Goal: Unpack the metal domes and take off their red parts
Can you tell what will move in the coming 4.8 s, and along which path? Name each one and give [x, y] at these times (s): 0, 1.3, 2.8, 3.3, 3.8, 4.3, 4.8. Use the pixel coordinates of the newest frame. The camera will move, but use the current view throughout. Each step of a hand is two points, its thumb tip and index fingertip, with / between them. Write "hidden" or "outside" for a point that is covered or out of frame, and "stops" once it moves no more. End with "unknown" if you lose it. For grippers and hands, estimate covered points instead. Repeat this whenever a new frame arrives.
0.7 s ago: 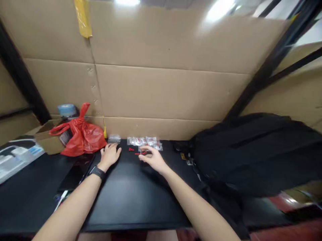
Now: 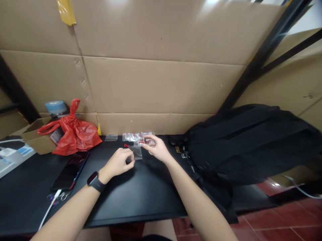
clear plastic bag: [136, 153] [133, 154] [136, 154] [133, 152] [134, 155] [136, 152] [128, 143]
pair of metal domes with red parts: [148, 142] [141, 156] [136, 154] [133, 152] [135, 155] [137, 151] [130, 143]
small red plastic part: [126, 146] [126, 146] [126, 146] [126, 146] [126, 146] [120, 148] [116, 152]
left hand: [133, 161]/[132, 163] [138, 174]/[143, 167] [128, 155]/[133, 152] [128, 153]/[129, 153] [130, 157]/[130, 157] [118, 149]/[122, 150] [116, 153]/[114, 153]
right hand: [143, 145]/[142, 139] [144, 160]/[140, 155] [139, 154]/[142, 155] [138, 154]/[135, 149] [139, 156]/[139, 148] [143, 153]/[141, 147] [134, 143]/[134, 139]

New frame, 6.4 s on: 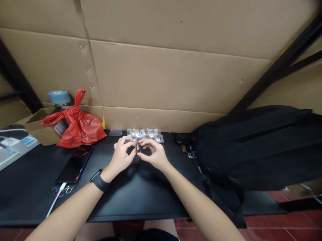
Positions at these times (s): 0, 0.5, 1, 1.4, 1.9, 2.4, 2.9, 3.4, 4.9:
metal dome: [138, 147] [139, 146] [143, 156] [140, 157] [140, 157] [140, 157] [140, 157] [140, 157] [136, 148]
metal dome: hidden hidden hidden [156, 150] [154, 150] [151, 144] [138, 146] stops
small red plastic part: [138, 147] [139, 146] [143, 155] [141, 156] [141, 156] [141, 156] [141, 156] [141, 156] [135, 148]
small red plastic part: hidden hidden hidden hidden [127, 145] [133, 146] [135, 147] [138, 147] [142, 148]
left hand: [136, 148]/[138, 148] [137, 147]/[137, 147] [125, 146]/[125, 145] [121, 147]/[121, 146] [126, 146]/[126, 147] [133, 146]/[132, 148] [137, 148]/[138, 148] stops
right hand: [138, 155]/[141, 147] [140, 148]/[140, 150] [145, 152]/[146, 154] [157, 153]/[156, 146] [156, 154]/[154, 147] [151, 151]/[148, 144] [138, 154]/[139, 145] [140, 151]/[141, 146] [139, 147]/[141, 148]

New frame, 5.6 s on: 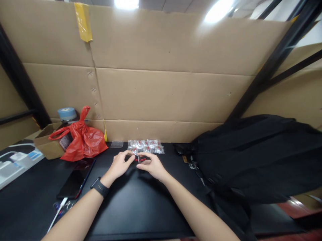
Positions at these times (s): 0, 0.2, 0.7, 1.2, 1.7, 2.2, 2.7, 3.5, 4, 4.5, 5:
clear plastic bag: [117, 145] [117, 144] [121, 158] [147, 166] [150, 167] [144, 163] [144, 164] [142, 159] [142, 162] [153, 156] [153, 157]
metal dome: [137, 159] [140, 156] [156, 152] [153, 169] [157, 168] [149, 168] [144, 159] [142, 159] [142, 162] [153, 156] [154, 157]
metal dome: [139, 159] [142, 156] [157, 152] [154, 168] [158, 167] [149, 167] [144, 159] [143, 158] [143, 161] [153, 155] [154, 156]
small red plastic part: [136, 159] [138, 157] [151, 152] hidden hidden hidden hidden hidden hidden hidden hidden
small red plastic part: [143, 160] [145, 157] [157, 152] [155, 168] [158, 167] hidden hidden hidden hidden hidden hidden
left hand: [134, 157]/[134, 156] [122, 154]/[120, 147] [126, 168]/[122, 171] [143, 190]/[147, 180] [146, 185]/[151, 175] [145, 186]/[151, 177] [142, 183]/[149, 178] [136, 162]/[136, 166] [140, 166]/[140, 161] [134, 168]/[135, 166] [127, 173]/[129, 175]
right hand: [137, 168]/[137, 155] [139, 165]/[141, 152] [148, 157]/[153, 154] [154, 176]/[153, 169] [158, 178]/[158, 171] [154, 172]/[152, 170] [146, 163]/[145, 161] [147, 161]/[149, 165] [146, 167]/[142, 159] [157, 154]/[156, 151] [161, 156]/[163, 154]

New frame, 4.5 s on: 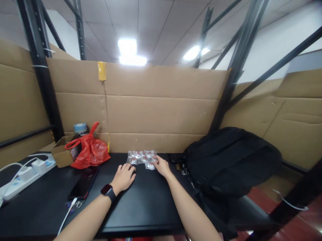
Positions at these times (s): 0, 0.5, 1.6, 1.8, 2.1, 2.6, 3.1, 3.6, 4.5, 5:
left hand: [134, 173]/[135, 172] [128, 177]/[129, 180] [125, 179]/[126, 181] [124, 179]/[125, 181] [123, 178]/[124, 179] [117, 177]/[118, 176] [119, 177]/[118, 175] [119, 177]/[118, 175] [125, 177]/[122, 168] [127, 175]/[122, 165]
right hand: [154, 162]/[153, 160] [157, 164]/[159, 163] [156, 178]/[156, 175] [156, 179]/[156, 174] [156, 178]/[156, 173] [156, 178]/[156, 173] [155, 177]/[156, 173] [155, 177]/[156, 173] [152, 177]/[157, 169] [151, 173]/[157, 164]

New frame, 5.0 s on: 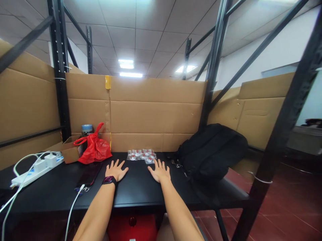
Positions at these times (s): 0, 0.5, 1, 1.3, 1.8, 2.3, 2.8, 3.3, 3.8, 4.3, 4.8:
clear plastic bag: [150, 161] [150, 161] [147, 159] [145, 159] [141, 154] [138, 149] [122, 149] stops
clear plastic bag: hidden hidden hidden hidden [144, 153] [144, 153] [144, 153] [143, 151] [145, 144] [150, 149] [154, 151]
pair of metal domes with red parts: hidden hidden hidden hidden [145, 153] [145, 153] [145, 153] [146, 149] [147, 144] [151, 150] [155, 155]
left hand: [128, 168]/[124, 161] [130, 163]/[126, 155] [131, 164]/[126, 157] unknown
right hand: [149, 167]/[155, 159] [147, 164]/[148, 157] [152, 155]/[151, 155] [150, 154]/[148, 151] [150, 143]/[147, 136] [139, 143]/[138, 144] [142, 150]/[138, 150] [145, 157]/[142, 154] [151, 145]/[148, 144] [153, 150]/[150, 148] [154, 149]/[150, 146]

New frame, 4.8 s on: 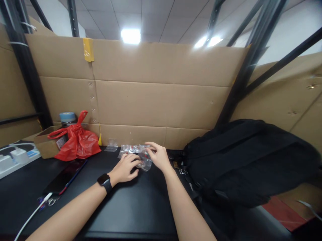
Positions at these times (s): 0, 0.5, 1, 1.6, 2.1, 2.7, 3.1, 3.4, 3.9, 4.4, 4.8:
clear plastic bag: [124, 155] [124, 155] [124, 155] [124, 155] [124, 155] [124, 155] [126, 157] [131, 159] [136, 155] [138, 152] [116, 145]
clear plastic bag: [145, 158] [146, 161] [147, 153] [128, 155] [110, 145] [107, 148] [108, 149] [108, 149] [108, 149] [108, 149] hidden
pair of metal domes with red parts: [125, 155] [125, 155] [125, 155] [125, 155] [125, 155] [125, 155] [126, 157] [130, 162] [134, 168] [137, 176] [137, 176]
pair of metal domes with red parts: [147, 161] [146, 164] [140, 164] stops
left hand: [137, 170]/[144, 164] [137, 173]/[145, 166] [135, 171]/[143, 164] [133, 160]/[137, 157] [114, 148]/[115, 149] [118, 154]/[122, 147] [124, 157]/[126, 155] [129, 156]/[129, 156] [132, 165]/[133, 153] [131, 166]/[139, 160] [116, 152]/[119, 153]
right hand: [148, 150]/[144, 145] [153, 149]/[151, 145] [157, 145]/[157, 143] [138, 150]/[138, 149] [140, 151]/[140, 149] [143, 153]/[141, 151] [143, 153]/[142, 152] [133, 159]/[133, 152] [140, 150]/[141, 151] [142, 148]/[143, 149] [146, 154]/[146, 151]

